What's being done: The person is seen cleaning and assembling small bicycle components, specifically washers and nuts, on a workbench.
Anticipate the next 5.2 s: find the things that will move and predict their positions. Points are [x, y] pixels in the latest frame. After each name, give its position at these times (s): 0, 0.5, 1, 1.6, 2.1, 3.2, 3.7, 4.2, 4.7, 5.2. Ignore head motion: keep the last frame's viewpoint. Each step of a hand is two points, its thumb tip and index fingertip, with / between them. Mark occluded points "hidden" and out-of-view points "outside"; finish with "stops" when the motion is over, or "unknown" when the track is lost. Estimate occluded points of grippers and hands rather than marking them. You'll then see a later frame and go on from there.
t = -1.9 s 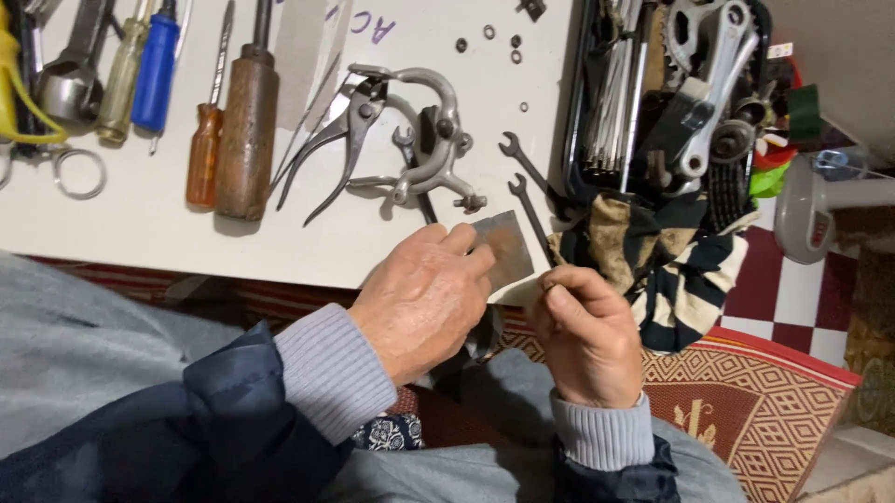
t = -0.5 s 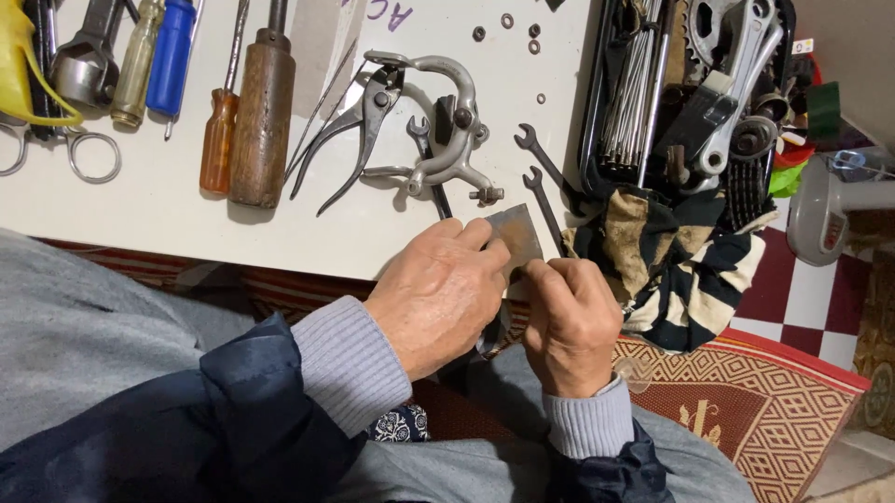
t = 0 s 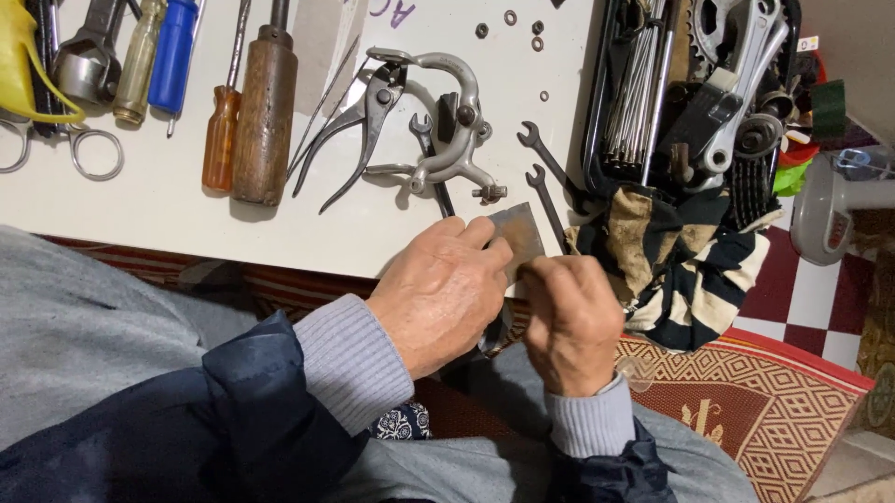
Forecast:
left hand: [483, 290]/[476, 290] [486, 289]/[477, 293] [486, 289]/[477, 294] [484, 290]/[479, 291] [484, 290]/[478, 290] [485, 292]/[476, 294] [486, 293]/[477, 297] [488, 291]/[475, 297] [483, 294]/[474, 297] [499, 288]/[507, 282]
right hand: [540, 275]/[532, 271] [519, 284]/[508, 278] [523, 271]/[515, 267] [523, 273]/[522, 266] [528, 272]/[516, 269] [524, 274]/[512, 274] [532, 276]/[512, 275] [533, 271]/[525, 269] [526, 283]/[514, 279] [570, 284]/[559, 277]

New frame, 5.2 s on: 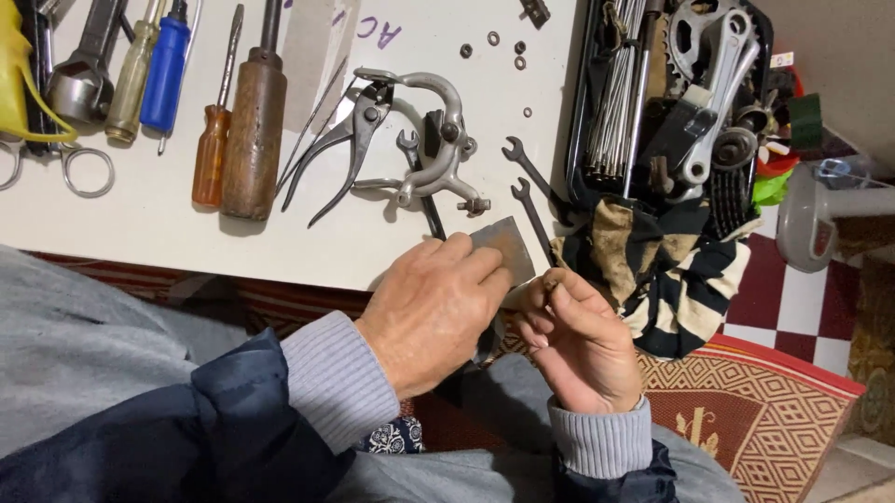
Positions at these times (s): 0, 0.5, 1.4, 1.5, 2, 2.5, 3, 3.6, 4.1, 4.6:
small metal washer: [548, 286] [532, 293] [526, 290] [526, 289] [527, 286] [529, 288] [541, 296] [537, 296] [532, 281] hidden
left hand: [488, 297]/[495, 291] [523, 286]/[532, 290] [517, 285]/[524, 278] [515, 284]/[522, 278] [518, 289]/[522, 281] [524, 289]/[536, 277] [535, 299]/[548, 285] [533, 295]/[543, 288] [509, 284]/[517, 258] [478, 267]/[485, 270]
right hand: [556, 292]/[545, 285] [534, 302]/[518, 289] [525, 302]/[519, 287] [526, 301]/[517, 286] [529, 295]/[532, 282] [529, 298]/[517, 278] [545, 303]/[524, 285] [537, 300]/[520, 292] [540, 289]/[540, 284] [519, 280]/[519, 278]

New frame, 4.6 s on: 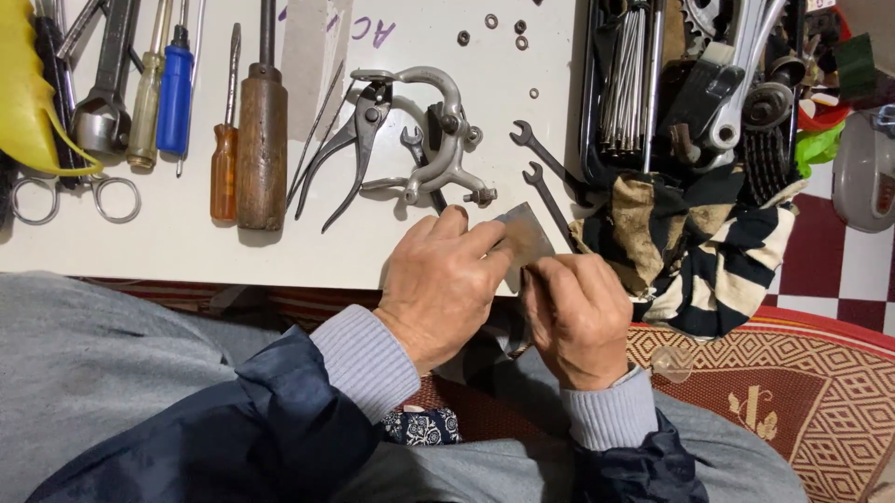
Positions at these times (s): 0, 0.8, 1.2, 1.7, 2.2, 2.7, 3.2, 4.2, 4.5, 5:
left hand: [491, 258]/[498, 261] [497, 253]/[506, 258] [501, 246]/[510, 249] [510, 251]/[508, 253] [508, 251]/[506, 255] stops
right hand: [534, 268]/[534, 266] [534, 265]/[533, 267] [542, 264]/[539, 261] [522, 271]/[521, 271] [530, 269]/[527, 269] [538, 268]/[534, 268] [530, 273]/[527, 270] [536, 272]/[532, 271] [541, 269]/[537, 269] [524, 275]/[518, 275]

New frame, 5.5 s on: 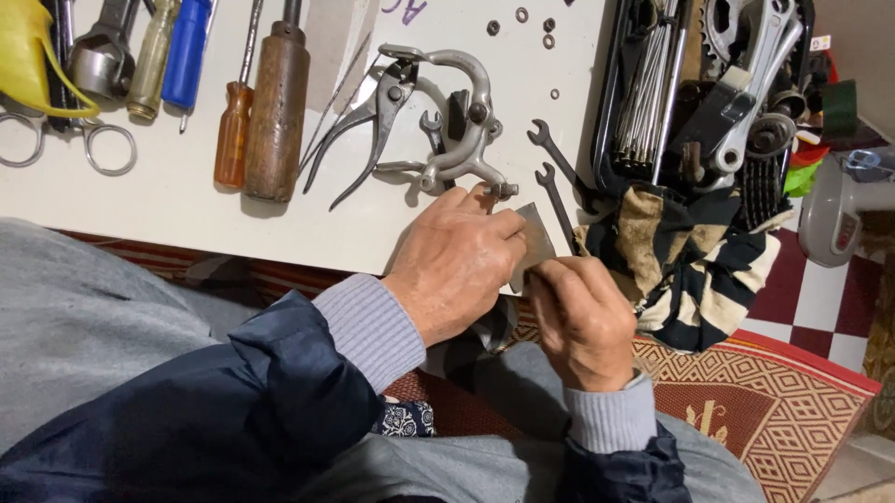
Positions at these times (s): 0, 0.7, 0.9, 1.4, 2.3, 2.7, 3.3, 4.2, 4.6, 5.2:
right hand: [540, 271]/[533, 269] [526, 269]/[521, 268] [545, 265]/[539, 264] [531, 264]/[531, 262] stops

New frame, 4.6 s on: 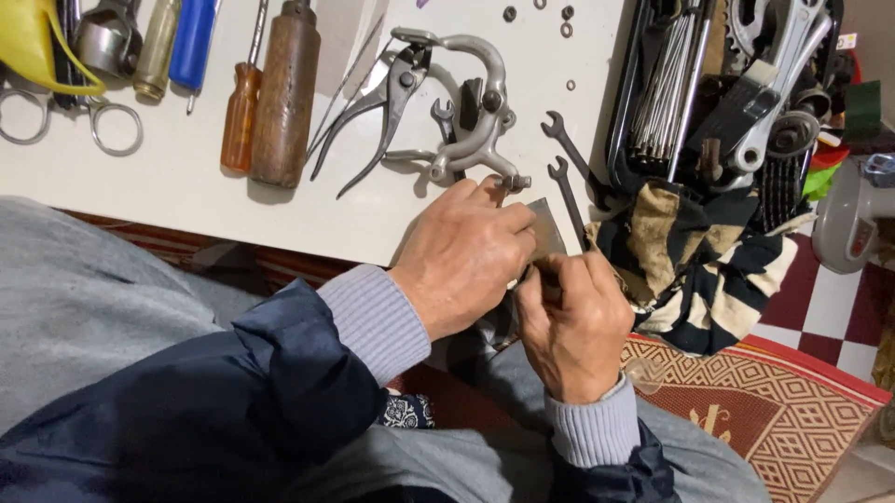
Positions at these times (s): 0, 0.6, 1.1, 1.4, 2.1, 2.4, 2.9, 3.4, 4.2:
small metal washer: hidden hidden [565, 275] [577, 285] [572, 287] [572, 289] [543, 273] hidden hidden
left hand: [516, 241]/[516, 255] [520, 242]/[518, 255] [526, 248]/[534, 257] [571, 286]/[589, 262] [567, 287]/[586, 271] [566, 291]/[588, 273] [531, 262]/[545, 253] [509, 257]/[514, 261] [507, 263]/[513, 264]
right hand: [537, 267]/[543, 266] [535, 262]/[540, 264] [570, 282]/[564, 289] [581, 291]/[570, 279] [574, 292]/[548, 263] [573, 292]/[544, 261] [542, 276]/[542, 272] [545, 270]/[546, 268] [544, 266]/[548, 269]

